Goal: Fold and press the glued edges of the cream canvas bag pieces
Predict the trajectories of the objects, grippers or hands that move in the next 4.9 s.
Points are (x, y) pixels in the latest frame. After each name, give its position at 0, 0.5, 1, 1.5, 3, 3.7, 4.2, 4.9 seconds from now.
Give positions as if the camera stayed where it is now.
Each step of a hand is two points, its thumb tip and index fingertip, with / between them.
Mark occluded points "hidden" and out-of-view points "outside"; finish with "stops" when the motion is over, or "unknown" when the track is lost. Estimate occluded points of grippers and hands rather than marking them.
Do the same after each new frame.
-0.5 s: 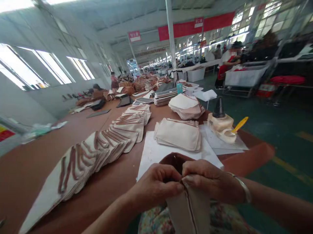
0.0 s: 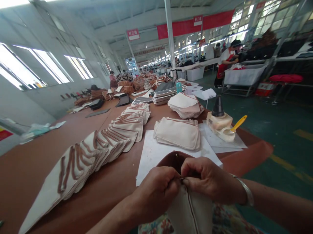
cream canvas pouch with brown lining: (188, 198) (188, 203) (191, 202) (188, 198) (182, 100) stops
cream canvas pouch with brown lining: (178, 133) (178, 133) (178, 133) (178, 133) (176, 142) (169, 150) (171, 186) (163, 211)
left hand: (177, 183)/(178, 193) (186, 183)/(180, 191) (188, 193)/(182, 196) (183, 187)/(178, 193) (177, 140)/(178, 133) (158, 132)/(160, 132) (169, 177)/(172, 179) (169, 198)/(164, 191)
right hand: (184, 183)/(185, 184) (193, 195)/(188, 195) (191, 194)/(203, 196) (187, 178)/(193, 182) (175, 140)/(174, 140) (185, 145)/(184, 136) (175, 164)/(165, 165) (169, 184)/(172, 190)

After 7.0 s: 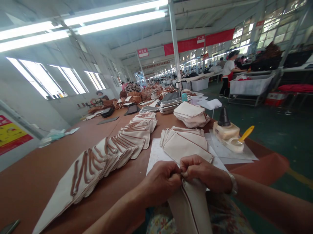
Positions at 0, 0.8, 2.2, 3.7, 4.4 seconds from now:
cream canvas pouch with brown lining: (189, 204) (193, 208) (184, 213) (201, 211) (204, 212)
left hand: (176, 179)/(179, 185) (187, 172)/(182, 185) (187, 186)/(178, 194) (192, 191)/(188, 194) (193, 186)/(189, 191)
right hand: (186, 177)/(186, 177) (195, 182)/(191, 184) (184, 191)/(180, 174) (193, 182)/(206, 190) (195, 185)/(193, 184)

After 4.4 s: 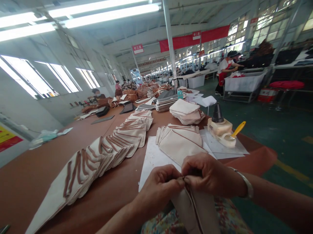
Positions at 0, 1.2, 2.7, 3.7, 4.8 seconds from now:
cream canvas pouch with brown lining: (195, 207) (197, 211) (186, 107) stops
cream canvas pouch with brown lining: (181, 147) (181, 147) (179, 145) (174, 172) (176, 190)
left hand: (183, 183)/(180, 187) (193, 192)/(186, 199) (167, 159)/(169, 155) (170, 174)/(171, 172) (178, 186)/(176, 188)
right hand: (186, 182)/(184, 181) (195, 190)/(203, 194) (191, 145)/(194, 140) (183, 167)/(187, 169) (179, 178)/(184, 186)

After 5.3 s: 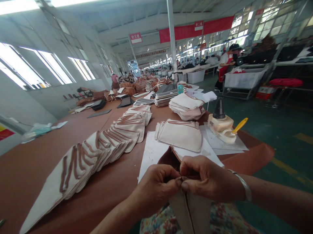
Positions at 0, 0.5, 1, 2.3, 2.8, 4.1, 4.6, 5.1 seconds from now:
cream canvas pouch with brown lining: (188, 195) (187, 198) (192, 198) (174, 202) (182, 202) (193, 202) (198, 202) (201, 205)
left hand: (184, 182)/(182, 188) (181, 177)/(177, 190) (186, 187)/(179, 194) (153, 184)/(150, 194) (184, 199)/(178, 191) (177, 164)/(184, 184) (192, 185)/(185, 192) (192, 187)/(184, 193)
right hand: (183, 188)/(187, 182) (192, 187)/(187, 191) (191, 176)/(196, 189) (177, 179)/(180, 175) (182, 174)/(175, 172) (195, 184)/(192, 187) (198, 169)/(194, 181) (199, 167)/(198, 187)

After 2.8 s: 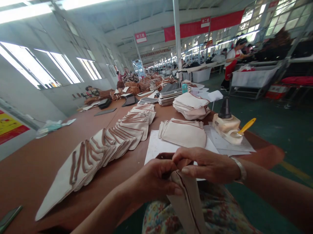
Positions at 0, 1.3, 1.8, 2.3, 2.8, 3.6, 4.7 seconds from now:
cream canvas pouch with brown lining: (185, 198) (194, 200) (199, 200) (201, 203) (200, 200) (157, 115) (194, 97)
cream canvas pouch with brown lining: (184, 134) (184, 134) (184, 134) (184, 134) (184, 134) (184, 134) (185, 149)
left hand: (187, 196)/(181, 188) (181, 162)/(187, 182) (195, 183)/(188, 189) (195, 185)/(187, 191) (190, 179)/(183, 188) (155, 137)/(147, 128) (184, 139)/(186, 136)
right hand: (185, 171)/(178, 170) (198, 182)/(195, 185) (201, 168)/(197, 179) (202, 166)/(201, 186) (195, 173)/(198, 181) (173, 98)/(172, 101) (186, 143)/(190, 140)

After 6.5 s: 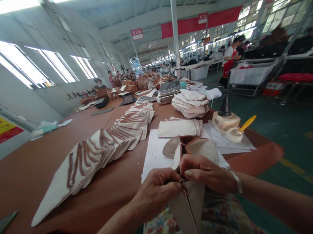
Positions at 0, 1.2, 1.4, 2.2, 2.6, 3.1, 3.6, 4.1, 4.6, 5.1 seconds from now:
cream canvas pouch with brown lining: (187, 195) (179, 194) (180, 194) (179, 199) (180, 201) (181, 206) (186, 206) (186, 209) (190, 208) (189, 204)
left hand: (181, 190)/(183, 191) (175, 189)/(180, 190) (176, 193)/(180, 197) (179, 204)/(181, 194) (178, 207)/(181, 202) (178, 209)/(182, 208) (184, 213)/(183, 218) (182, 209)/(176, 208) (182, 208)/(180, 209) (182, 196)/(184, 202)
right hand: (186, 179)/(187, 180) (185, 184)/(185, 189) (186, 183)/(187, 189) (190, 200)/(184, 189) (189, 193)/(189, 197) (189, 203)/(186, 193) (186, 196)/(187, 198) (189, 207)/(183, 196) (178, 190)/(184, 191) (194, 191)/(186, 188)

